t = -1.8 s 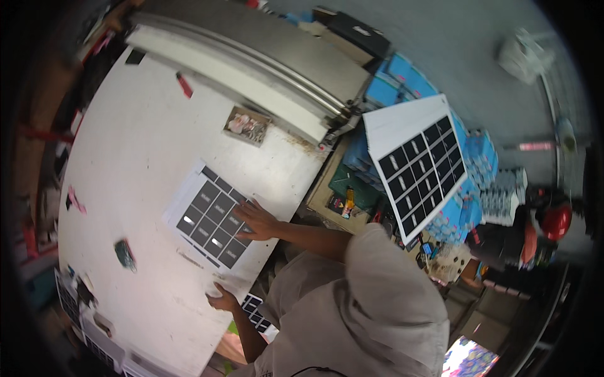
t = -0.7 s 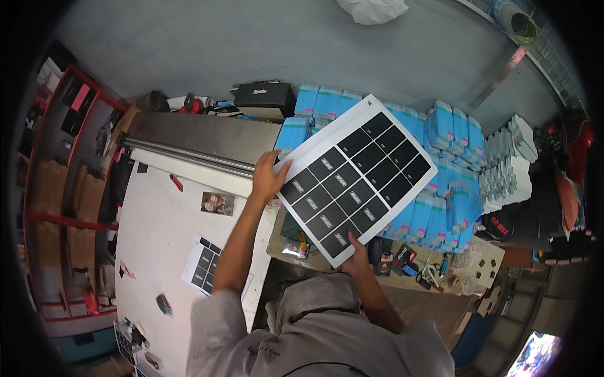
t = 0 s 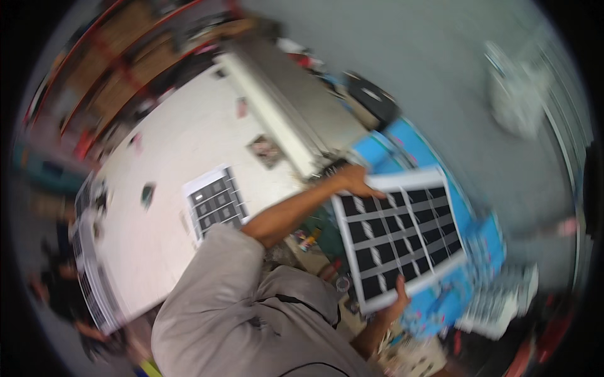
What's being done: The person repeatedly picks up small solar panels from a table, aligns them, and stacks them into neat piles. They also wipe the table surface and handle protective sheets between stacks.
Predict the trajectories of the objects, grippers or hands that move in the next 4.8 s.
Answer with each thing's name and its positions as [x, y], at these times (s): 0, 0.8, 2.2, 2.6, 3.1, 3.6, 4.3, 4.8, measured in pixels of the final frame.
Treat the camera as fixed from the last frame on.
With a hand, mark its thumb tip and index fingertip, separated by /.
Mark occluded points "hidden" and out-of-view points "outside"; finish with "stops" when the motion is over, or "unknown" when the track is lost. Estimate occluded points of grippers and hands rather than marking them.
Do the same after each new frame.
stack of large white sheets printed with black panel grids: [400, 238] [161, 260] [143, 260] [135, 256] [140, 257] [139, 245] [151, 257] [157, 257]
left hand: [379, 198]/[356, 184] [143, 275]/[142, 258] [135, 259]/[134, 270] [122, 254]/[121, 252] [123, 283]/[119, 278] [127, 273]/[124, 266] [142, 285]/[138, 281] [135, 267]/[140, 265]
right hand: [399, 278]/[398, 273] [168, 268]/[180, 241] [171, 266]/[167, 253] [162, 262]/[161, 250] [165, 244]/[167, 237] [166, 233]/[169, 222] [178, 241]/[179, 233] [171, 229]/[179, 227]

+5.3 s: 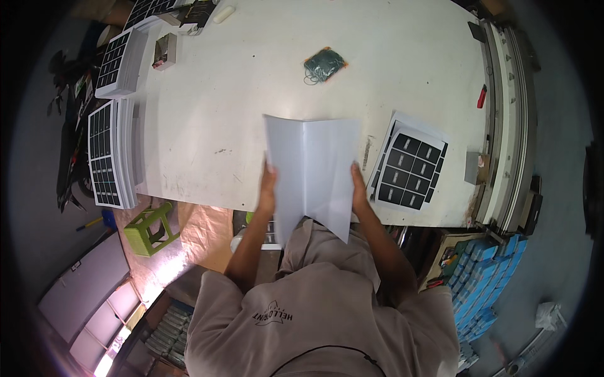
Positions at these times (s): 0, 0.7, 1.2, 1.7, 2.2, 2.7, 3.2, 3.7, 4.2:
stack of large white sheets printed with black panel grids: [308, 174] [301, 168] [292, 163] [321, 207] [356, 265] [334, 299] [333, 293] [329, 281] [323, 226]
left hand: [292, 171]/[287, 152] [279, 163]/[278, 144] [236, 156]/[239, 154] [162, 213]/[168, 187] [171, 184]/[193, 169] [246, 117]/[269, 111] [296, 142]/[319, 138] [293, 135]/[323, 133] [287, 111]/[316, 114]
right hand: [343, 166]/[333, 156] [321, 159]/[323, 144] [336, 158]/[338, 153] [477, 220]/[472, 190] [501, 221]/[486, 207] [456, 150]/[435, 147] [427, 165]/[399, 165] [418, 168]/[384, 170] [392, 129]/[357, 137]

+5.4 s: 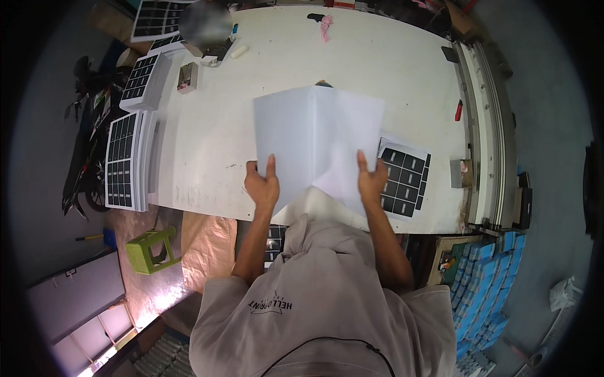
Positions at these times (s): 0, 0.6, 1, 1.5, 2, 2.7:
stack of large white sheets printed with black panel grids: [317, 143] [314, 253] [310, 239] [387, 195] [305, 216] [311, 216]
left hand: [264, 159]/[255, 162] [253, 103]/[281, 115] [292, 97]/[318, 117] [304, 64]/[344, 74] [233, 102]/[258, 108] [221, 188]/[238, 194]
right hand: [363, 155]/[370, 158] [390, 145]/[369, 148] [382, 131]/[355, 145] [399, 51]/[365, 72] [403, 133]/[389, 133] [384, 179]/[371, 176]

